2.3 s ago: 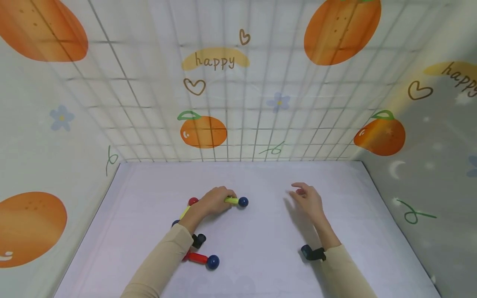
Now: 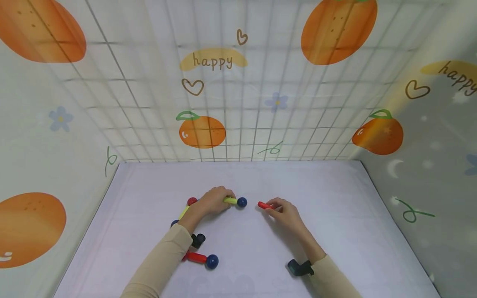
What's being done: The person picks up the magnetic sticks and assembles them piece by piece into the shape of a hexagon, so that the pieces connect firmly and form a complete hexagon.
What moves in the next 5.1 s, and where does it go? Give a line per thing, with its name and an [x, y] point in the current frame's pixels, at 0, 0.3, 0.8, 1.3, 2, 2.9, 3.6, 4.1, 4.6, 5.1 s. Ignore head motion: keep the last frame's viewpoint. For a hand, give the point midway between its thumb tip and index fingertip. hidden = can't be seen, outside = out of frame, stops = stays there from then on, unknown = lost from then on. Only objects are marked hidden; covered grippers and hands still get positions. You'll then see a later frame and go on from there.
red magnetic stick: [265, 206] [257, 210] [252, 209] [252, 213] [251, 213] [255, 211] [264, 212] [255, 214] [251, 216] [250, 216]
multicolored chain of magnetic sticks and balls: [202, 226] [202, 226] [202, 226] [203, 226] [204, 225] [210, 218] [228, 209] stops
left hand: [232, 203] [231, 202] [231, 203] [232, 204] [222, 212] [213, 252] [234, 240] [238, 236] [239, 233] [240, 230]
right hand: [265, 208] [257, 210] [252, 211] [248, 214] [249, 213] [252, 210] [260, 209] [254, 212] [249, 213] [249, 215]

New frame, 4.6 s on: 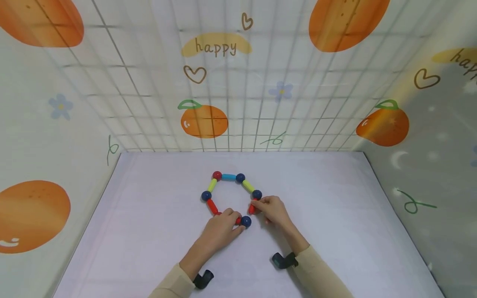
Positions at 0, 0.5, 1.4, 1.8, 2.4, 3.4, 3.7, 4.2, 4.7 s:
red magnetic stick: [253, 207] [252, 207] [252, 207] [253, 208] [254, 222] [256, 217] [258, 213] [258, 213] [256, 216]
multicolored chain of magnetic sticks and balls: [230, 198] [231, 197] [231, 197] [232, 200] [236, 207] stops
left hand: [241, 224] [242, 221] [206, 195] [207, 199] [216, 199] [215, 197] [211, 202] stops
right hand: [251, 204] [251, 206] [255, 195] [254, 196] [259, 211] [260, 205] stops

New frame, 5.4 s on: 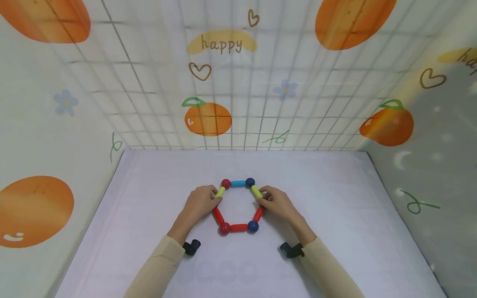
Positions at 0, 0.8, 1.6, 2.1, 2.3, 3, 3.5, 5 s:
left hand: [218, 197] [218, 194] [223, 225] [225, 225] [225, 225] [220, 191] [220, 194] [221, 199]
right hand: [256, 196] [256, 197] [259, 205] [257, 203] [257, 202] [251, 184] [247, 182] [255, 195]

